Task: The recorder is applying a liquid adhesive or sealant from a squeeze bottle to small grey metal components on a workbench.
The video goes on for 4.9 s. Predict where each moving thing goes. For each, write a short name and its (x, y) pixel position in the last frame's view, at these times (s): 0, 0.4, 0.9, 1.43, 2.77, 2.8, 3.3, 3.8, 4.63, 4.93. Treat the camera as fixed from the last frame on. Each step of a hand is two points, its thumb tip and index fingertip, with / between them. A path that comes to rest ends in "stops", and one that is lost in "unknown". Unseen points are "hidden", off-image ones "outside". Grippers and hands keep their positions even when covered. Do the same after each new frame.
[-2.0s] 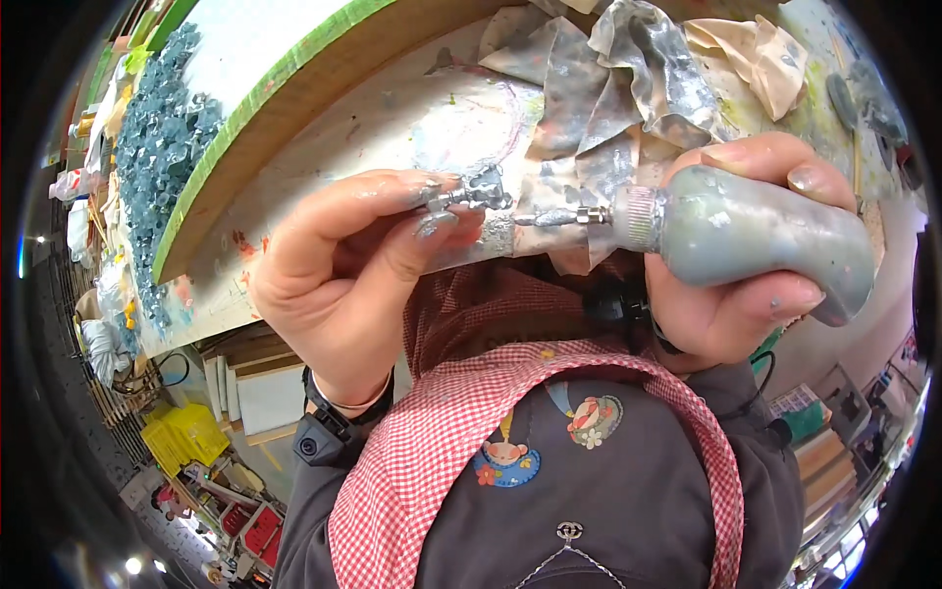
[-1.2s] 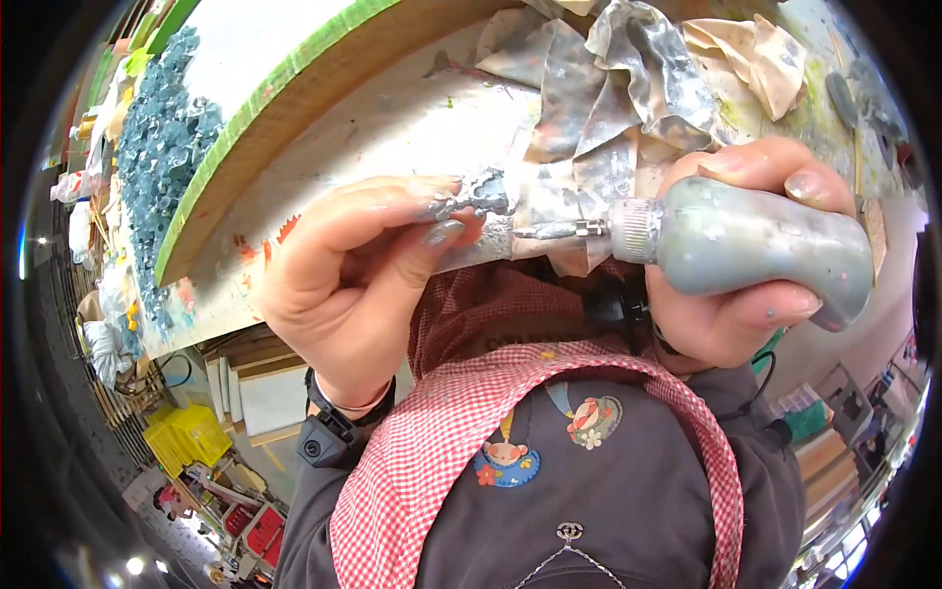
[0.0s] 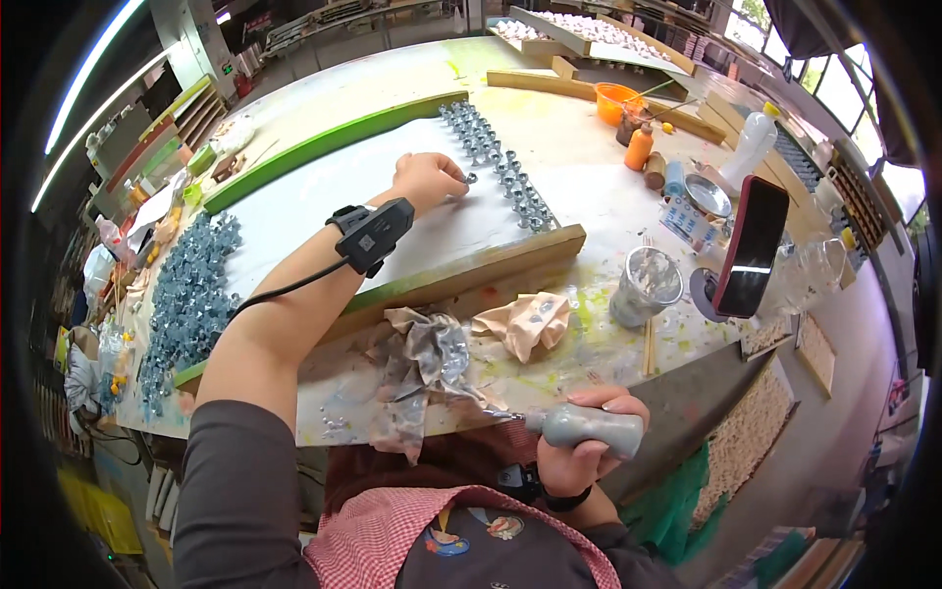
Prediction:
grey squeeze bottle with metal needle tip: (589, 428) (594, 419) (609, 411) (604, 396) (539, 430) (535, 433) (479, 431) (466, 418) (441, 414) (431, 414)
small grey metal component: hidden hidden hidden hidden (228, 260) (228, 271) (312, 387) (347, 407) (363, 417) (363, 417)
left hand: (463, 191)/(459, 184) (452, 193)/(446, 187) (457, 181)/(451, 175) (483, 173)/(476, 170) (229, 281)/(237, 250) (230, 287)/(239, 251) (308, 399)/(312, 369) (346, 418)/(347, 404) stops
right hand: (601, 452)/(613, 399) (604, 441)/(617, 394) (619, 437)/(631, 386) (612, 422)/(627, 376) (547, 446)/(567, 390) (542, 449)/(564, 391) (477, 458)/(513, 386) (467, 440)/(499, 372) (439, 436)/(475, 365) (442, 460)/(454, 376)

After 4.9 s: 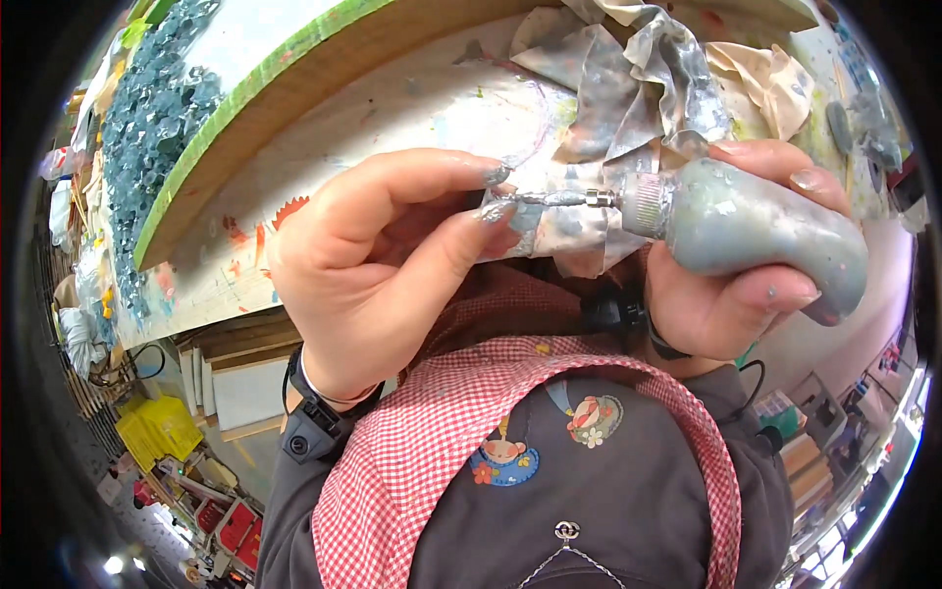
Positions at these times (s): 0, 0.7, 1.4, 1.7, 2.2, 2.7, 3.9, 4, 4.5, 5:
grey squeeze bottle with metal needle tip: (748, 225) (751, 229) (753, 249) (754, 257) (752, 240) (757, 249) (746, 250) (744, 249) (749, 242) (759, 232)
left hand: (478, 216)/(471, 170) (476, 217)/(463, 173) (465, 224)/(481, 192) (473, 217)/(490, 196) (473, 230)/(487, 203) (474, 220)/(482, 201) (461, 226)/(464, 185) (461, 227)/(463, 187) (470, 234)/(466, 184) (475, 232)/(466, 188)
right hand: (799, 353)/(804, 159) (804, 344)/(806, 171) (802, 364)/(817, 192) (802, 366)/(818, 190) (808, 355)/(825, 185) (795, 367)/(817, 197) (800, 357)/(810, 189) (799, 356)/(809, 188) (797, 345)/(805, 184) (809, 332)/(814, 183)

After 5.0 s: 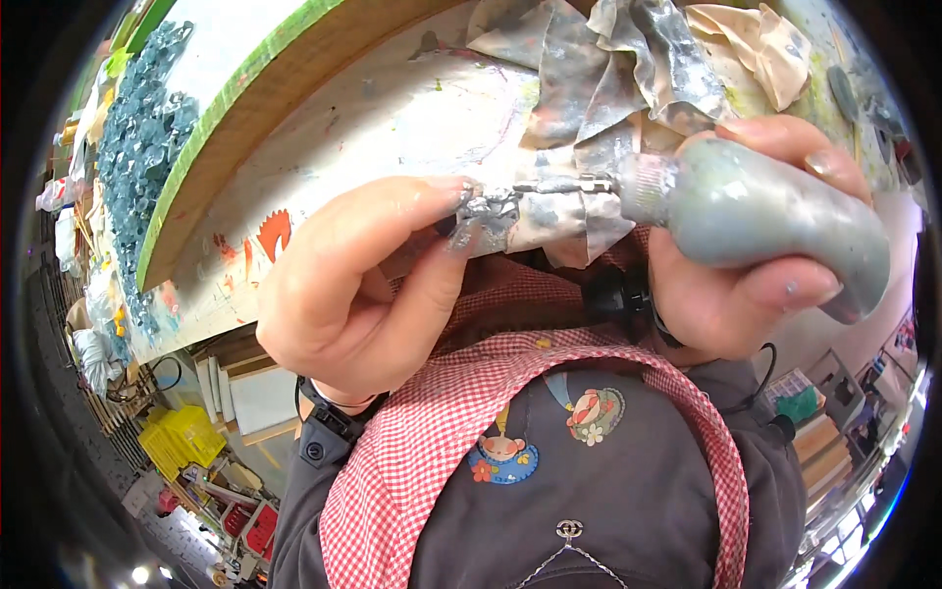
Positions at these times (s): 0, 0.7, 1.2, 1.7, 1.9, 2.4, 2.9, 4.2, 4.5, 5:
grey squeeze bottle with metal needle tip: (758, 211) (768, 233) (771, 242) (765, 244) (766, 246) (779, 252) (755, 220) (780, 233) (764, 213) (738, 207)
left hand: (447, 231)/(425, 188) (452, 234)/(422, 171) (444, 234)/(417, 178) (438, 234)/(414, 182) (438, 225)/(414, 179) (438, 227)/(419, 194) (438, 227)/(418, 212) (442, 216)/(430, 173) (444, 206)/(448, 184) (453, 206)/(452, 181)
right hand: (820, 326)/(819, 151) (821, 353)/(822, 150) (829, 358)/(819, 146) (838, 351)/(813, 137) (836, 351)/(813, 135) (839, 336)/(803, 120) (841, 301)/(779, 91) (833, 327)/(833, 149) (825, 314)/(811, 121) (815, 322)/(803, 119)

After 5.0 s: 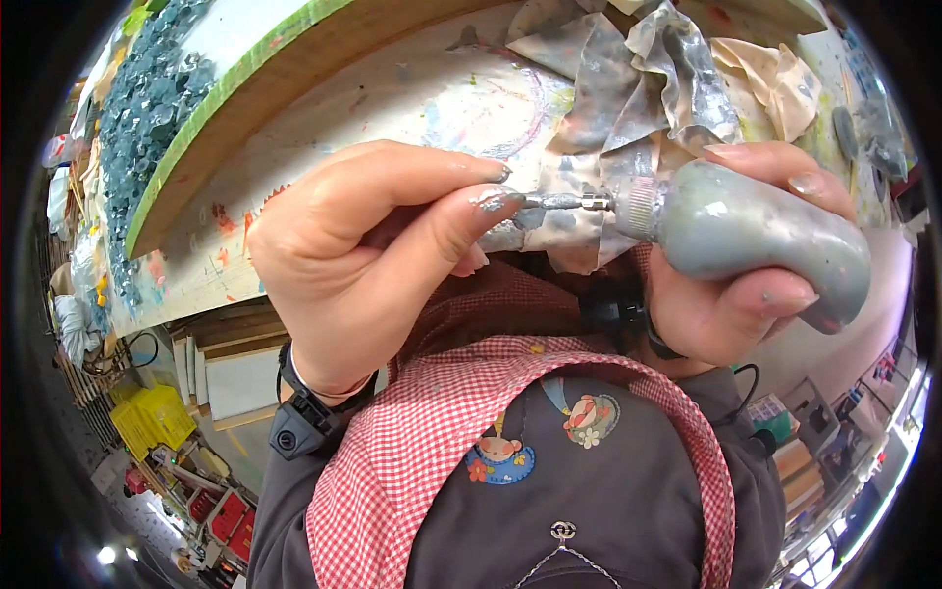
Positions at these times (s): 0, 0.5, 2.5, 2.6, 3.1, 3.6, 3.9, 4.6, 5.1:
grey squeeze bottle with metal needle tip: (746, 227) (766, 244) (746, 256) (747, 257) (765, 260) (742, 250) (756, 254) (754, 239) (756, 252)
left hand: (476, 199)/(479, 174) (465, 208)/(469, 183) (486, 242)/(508, 205) (484, 240)/(505, 203) (478, 231)/(483, 191) (481, 196)/(478, 180) (481, 196)/(478, 180) (483, 208)/(480, 192) (470, 206)/(473, 188)
right hand: (809, 334)/(810, 155) (812, 340)/(819, 170) (814, 363)/(822, 196) (814, 363)/(822, 196) (810, 370)/(836, 206) (807, 360)/(821, 194) (805, 356)/(816, 191) (800, 323)/(807, 165) (808, 374)/(823, 201)

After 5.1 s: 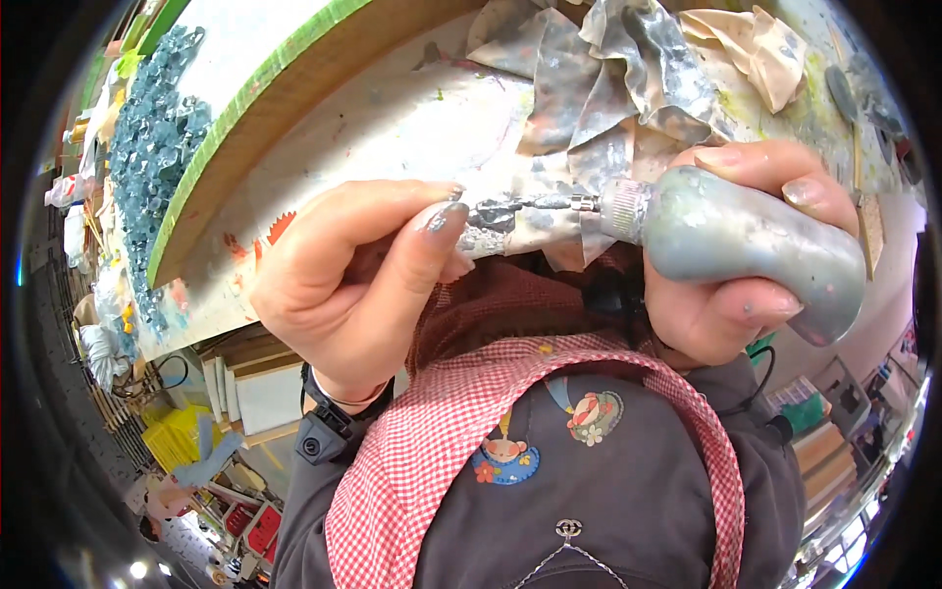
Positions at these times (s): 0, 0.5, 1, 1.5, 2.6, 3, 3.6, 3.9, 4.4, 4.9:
grey squeeze bottle with metal needle tip: (739, 233) (741, 223) (751, 248) (781, 255) (866, 257) (879, 247) (863, 237) (857, 245) (814, 228) (766, 212)
small grey metal component: (492, 215) (492, 203) (494, 202) (472, 188) outside outside hidden hidden hidden hidden
small grey metal component: hidden hidden hidden hidden hidden hidden hidden hidden (172, 64) (406, 184)
left hand: (446, 218)/(446, 202) (451, 228)/(436, 195) (454, 229)/(437, 196) (431, 224)/(413, 193) outside outside outside (209, 32)/(211, 32) (178, 52)/(173, 21) (419, 202)/(390, 177)
right hand: (808, 362)/(809, 168) (806, 354)/(795, 132) (808, 350)/(805, 141) (815, 356)/(825, 185) (882, 303)/(869, 222) (893, 303)/(880, 214) (892, 279)/(872, 202) (885, 285)/(871, 203) (851, 279)/(822, 167) (829, 285)/(858, 189)

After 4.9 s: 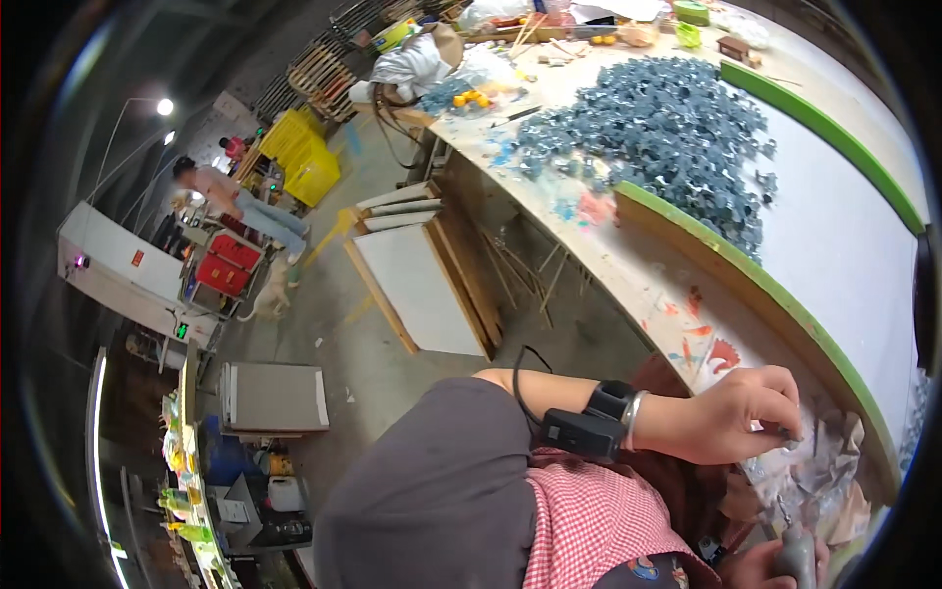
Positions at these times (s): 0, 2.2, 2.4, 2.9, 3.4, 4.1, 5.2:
grey squeeze bottle with metal needle tip: (798, 561) (801, 542) (800, 541) (802, 544) (801, 540) (798, 545) (805, 536)
small grey metal component: (787, 437) (772, 464) stops
left hand: (777, 443)/(792, 432) (751, 451)/(772, 456) (749, 455)/(771, 457) (751, 458)/(774, 460) (750, 456)/(773, 460) (751, 451)/(774, 457) (752, 454)/(781, 448)

